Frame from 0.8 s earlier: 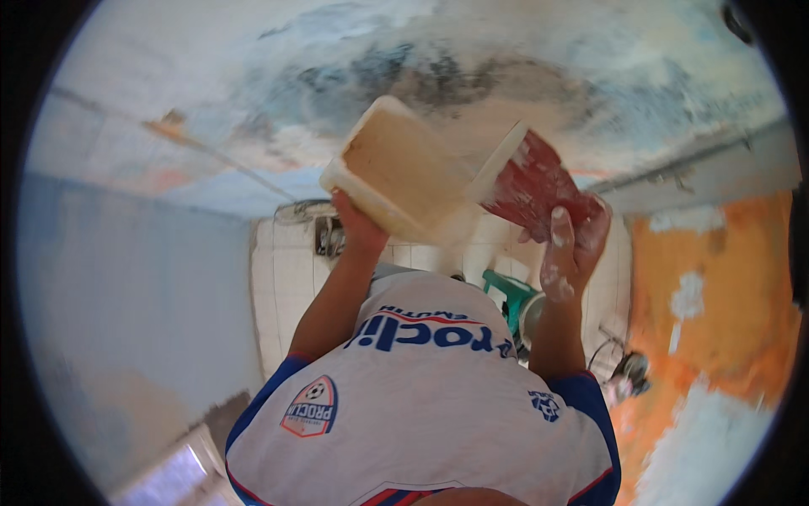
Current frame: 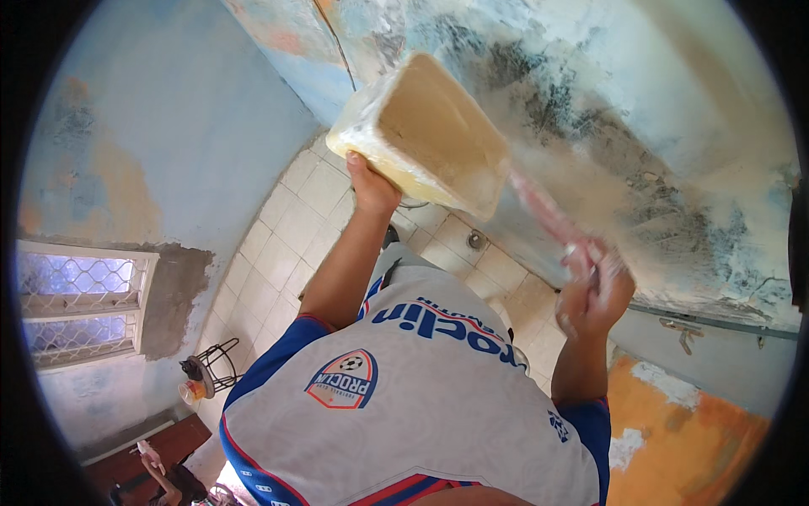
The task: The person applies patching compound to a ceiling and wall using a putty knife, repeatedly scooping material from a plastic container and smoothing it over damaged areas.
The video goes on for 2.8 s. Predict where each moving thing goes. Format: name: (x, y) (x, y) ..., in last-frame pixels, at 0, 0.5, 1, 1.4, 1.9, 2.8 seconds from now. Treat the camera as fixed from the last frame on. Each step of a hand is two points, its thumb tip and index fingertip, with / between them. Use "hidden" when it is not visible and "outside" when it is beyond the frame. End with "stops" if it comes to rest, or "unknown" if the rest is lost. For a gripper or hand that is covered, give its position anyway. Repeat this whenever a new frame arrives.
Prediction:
yellowish plastic container: (421, 137) (446, 158) (470, 164) (449, 151) (437, 144) (472, 192)
red putty knife: (554, 221) (576, 185) (607, 202) (512, 144) (498, 142) (528, 263)
left hand: (347, 157)/(369, 125) (369, 128)/(411, 108) (424, 103)/(466, 115) (428, 90)/(450, 98) (415, 84)/(435, 97) (439, 114)/(471, 124)
right hand: (572, 252)/(573, 235) (606, 205)/(612, 186) (634, 213)/(649, 198) (516, 134)/(536, 116) (512, 132)/(519, 114) (532, 250)/(537, 223)

